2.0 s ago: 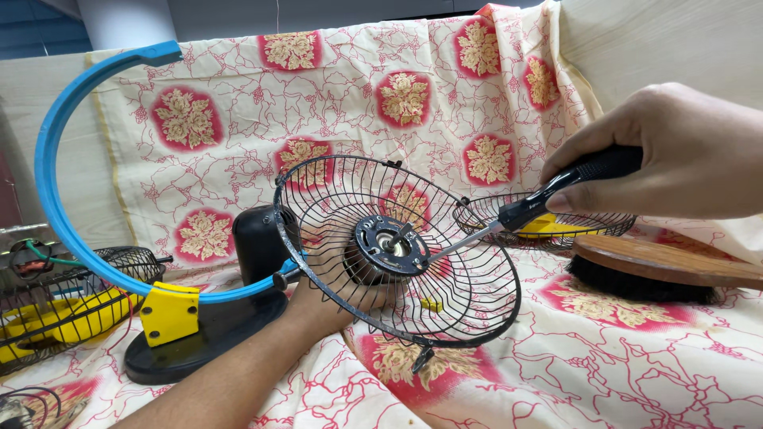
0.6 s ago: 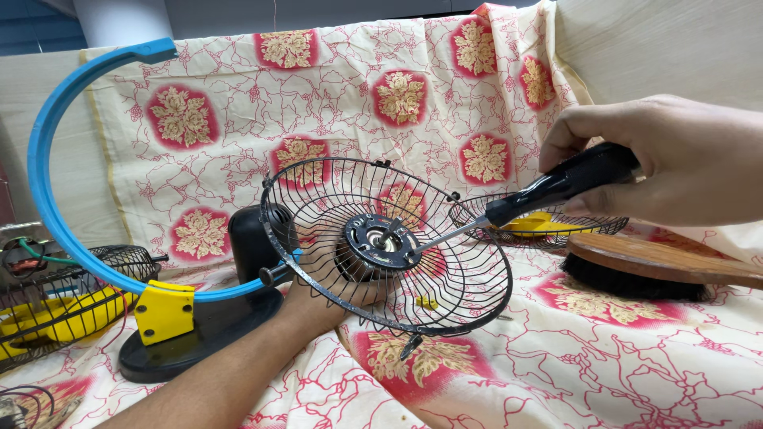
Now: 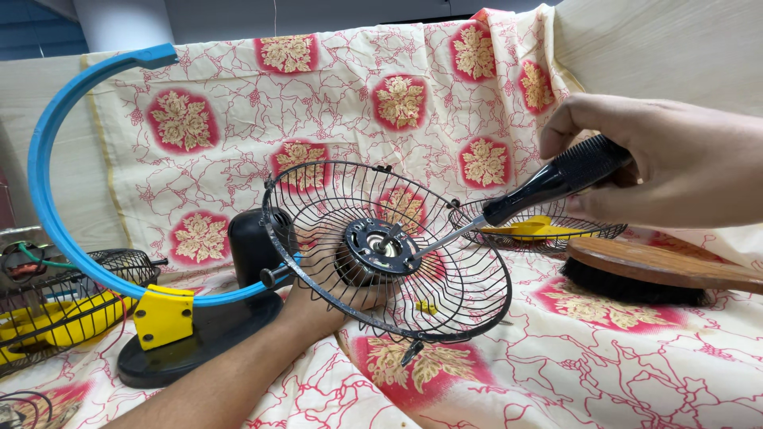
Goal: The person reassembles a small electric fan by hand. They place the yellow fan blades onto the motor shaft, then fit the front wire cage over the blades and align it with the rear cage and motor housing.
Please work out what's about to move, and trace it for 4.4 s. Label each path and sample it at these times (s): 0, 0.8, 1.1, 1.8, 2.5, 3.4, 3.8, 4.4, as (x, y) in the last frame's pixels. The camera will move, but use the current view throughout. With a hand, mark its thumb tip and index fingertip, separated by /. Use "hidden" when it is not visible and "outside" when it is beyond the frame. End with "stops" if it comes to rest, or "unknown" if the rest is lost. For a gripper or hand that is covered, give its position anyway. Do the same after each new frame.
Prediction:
black-handled screwdriver: (532, 194) (515, 189) (512, 183) (524, 195) (525, 192) (529, 196) stops
left hand: (390, 296)/(368, 260) (390, 288)/(366, 245) (392, 287)/(365, 240) (396, 298)/(370, 252) (388, 294)/(363, 250) stops
right hand: (568, 208)/(560, 164) (559, 171)/(555, 159) (524, 166)/(517, 130) (557, 165)/(562, 157) (541, 180)/(532, 160) (568, 172)/(569, 164) (566, 178)/(570, 170) (547, 196)/(551, 160)

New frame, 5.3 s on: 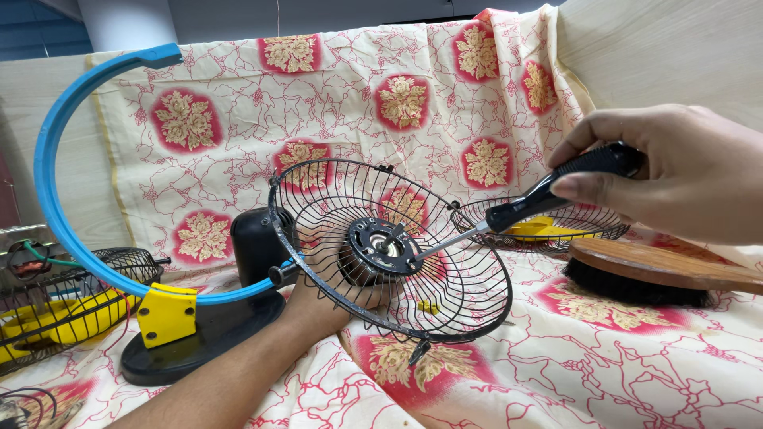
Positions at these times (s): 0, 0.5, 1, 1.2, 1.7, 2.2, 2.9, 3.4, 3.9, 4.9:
black-handled screwdriver: (535, 201) (539, 206) (544, 216) (544, 216) (549, 229) (548, 221) (543, 222) (546, 227) (542, 220) (535, 215)
left hand: (389, 295)/(366, 252) (398, 295)/(364, 247) (395, 297)/(363, 244) (397, 296)/(362, 239) (396, 300)/(359, 237) (397, 299)/(369, 247) (384, 312)/(392, 286) (392, 298)/(366, 247) (389, 313)/(394, 284) (397, 298)/(371, 241)
right hand: (571, 193)/(577, 181) (584, 189)/(584, 186) (575, 193)/(569, 184) (576, 205)/(569, 188) (592, 213)/(594, 199) (581, 226)/(580, 201) (577, 219)/(577, 177) (571, 229)/(560, 202) (567, 220)/(572, 196) (558, 218)/(555, 196)

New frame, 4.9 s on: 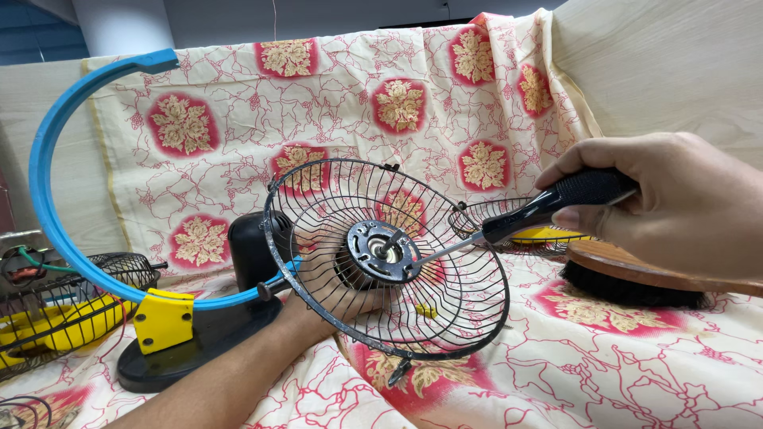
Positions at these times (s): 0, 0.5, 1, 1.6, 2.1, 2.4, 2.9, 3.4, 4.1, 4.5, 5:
black-handled screwdriver: (532, 216) (534, 212) (523, 211) (522, 202) (521, 200) (522, 211) (522, 202) (521, 199) (524, 204) (525, 202) (519, 201)
left hand: (395, 299)/(369, 243) (385, 296)/(362, 257) (392, 293)/(366, 249) (393, 296)/(367, 249) (393, 295)/(364, 249) (396, 299)/(371, 232) (394, 295)/(362, 245) stops
right hand: (555, 219)/(551, 197) (553, 222)/(550, 185) (547, 196)/(561, 196) (553, 193)/(542, 180) (533, 198)/(526, 163) (554, 188)/(574, 202) (548, 192)/(564, 180) (545, 194)/(550, 177) (556, 194)/(569, 189) (552, 203)/(559, 169) (534, 194)/(542, 161)

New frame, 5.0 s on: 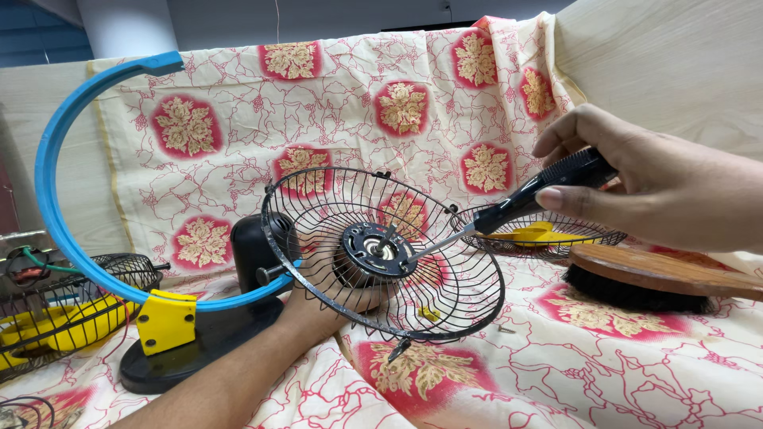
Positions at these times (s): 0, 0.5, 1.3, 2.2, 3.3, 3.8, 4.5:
black-handled screwdriver: (519, 206) (510, 202) (516, 206) (523, 224) (518, 221) (508, 213) (499, 206)
right hand: (534, 200)/(541, 167) (523, 179)/(546, 180) (533, 200)/(547, 170) (548, 204)/(570, 207) (542, 201)/(565, 205) (538, 195)/(558, 202) (497, 187)/(523, 186)

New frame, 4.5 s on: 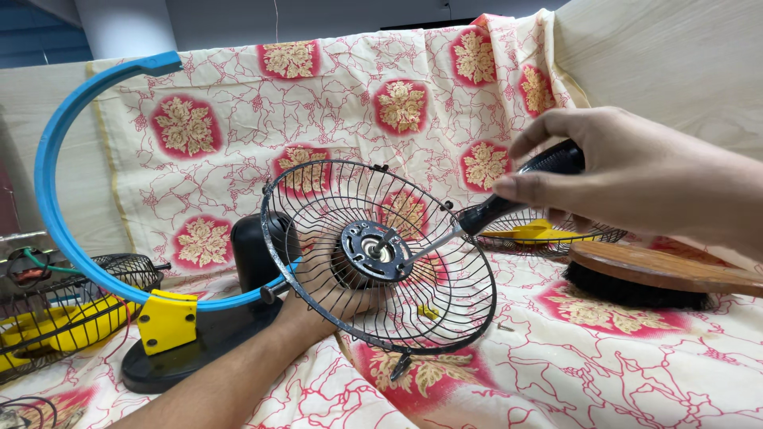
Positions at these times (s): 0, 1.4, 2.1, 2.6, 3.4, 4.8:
right hand: (499, 184)/(525, 183) (525, 192)/(520, 178) (535, 198)/(526, 177) (540, 204)/(538, 180) (527, 192)/(536, 168) (519, 189)/(543, 192)

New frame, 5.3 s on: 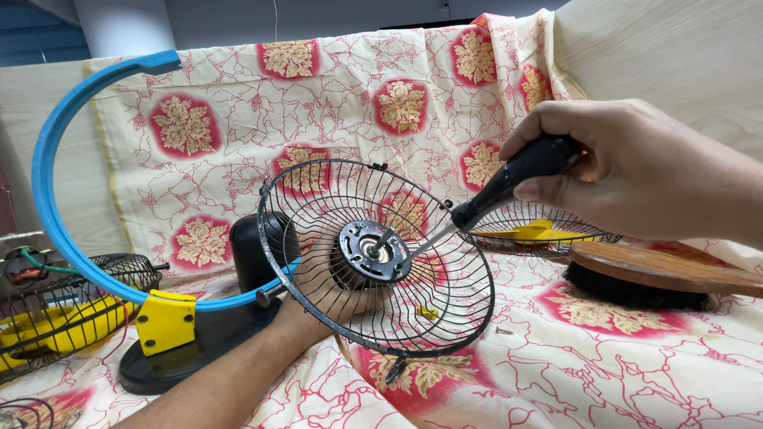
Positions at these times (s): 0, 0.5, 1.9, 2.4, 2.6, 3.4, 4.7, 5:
black wire rear cage with motor: (374, 255) (374, 254) (373, 255) (338, 221) (309, 213) (270, 200) (270, 238) (308, 248)
black-handled screwdriver: (494, 195) (494, 195) (501, 205) (532, 147) (499, 212) (501, 300) stops
small yellow dish of screws: hidden hidden hidden (359, 271) (359, 271) (359, 271) (393, 307) (405, 314)
left hand: (387, 296)/(360, 237) (388, 290)/(361, 242) (384, 294)/(360, 239) (344, 235)/(345, 216) (336, 227)/(322, 206) (296, 213)/(287, 207) (292, 252)/(283, 238) (317, 268)/(313, 248)
right hand: (510, 194)/(500, 163) (506, 157)/(544, 170) (507, 180)/(534, 203) (565, 136)/(563, 156) (526, 212)/(528, 227) (395, 292)/(386, 273) (435, 279)/(426, 292) (441, 283)/(427, 293)

